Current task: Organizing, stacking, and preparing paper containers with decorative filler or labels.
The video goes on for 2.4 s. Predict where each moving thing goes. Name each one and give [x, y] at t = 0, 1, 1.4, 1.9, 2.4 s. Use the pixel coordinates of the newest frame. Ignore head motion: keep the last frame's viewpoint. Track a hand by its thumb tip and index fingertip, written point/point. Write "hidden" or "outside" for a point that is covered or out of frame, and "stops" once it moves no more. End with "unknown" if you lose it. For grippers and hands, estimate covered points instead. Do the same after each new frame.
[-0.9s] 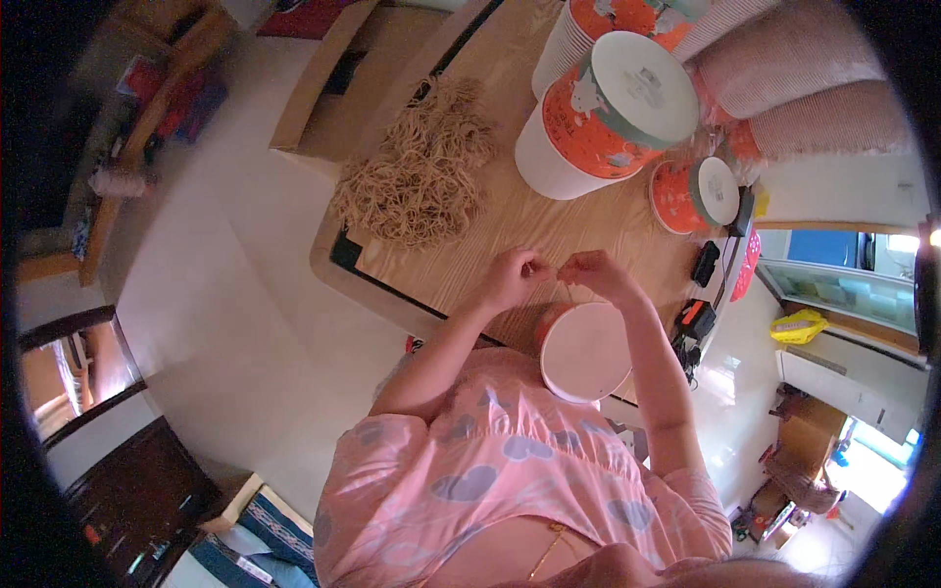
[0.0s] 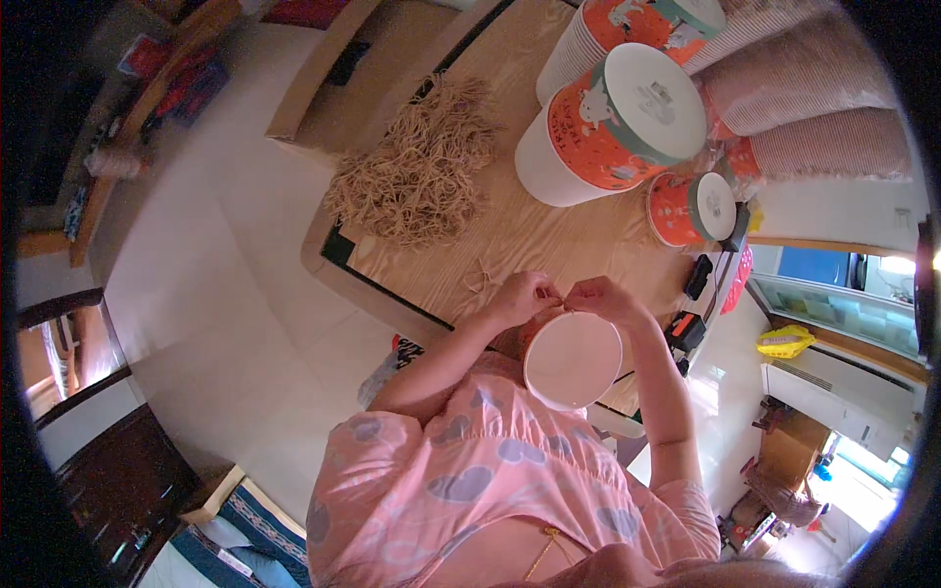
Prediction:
left hand: [556, 303]/[555, 298] [555, 289]/[552, 282] [550, 291]/[545, 286] [553, 310]/[547, 306] [535, 278]/[536, 264]
right hand: [569, 305]/[570, 307] [567, 295]/[569, 305] [571, 309]/[573, 312] [576, 323]/[571, 311] [587, 317]/[587, 304]

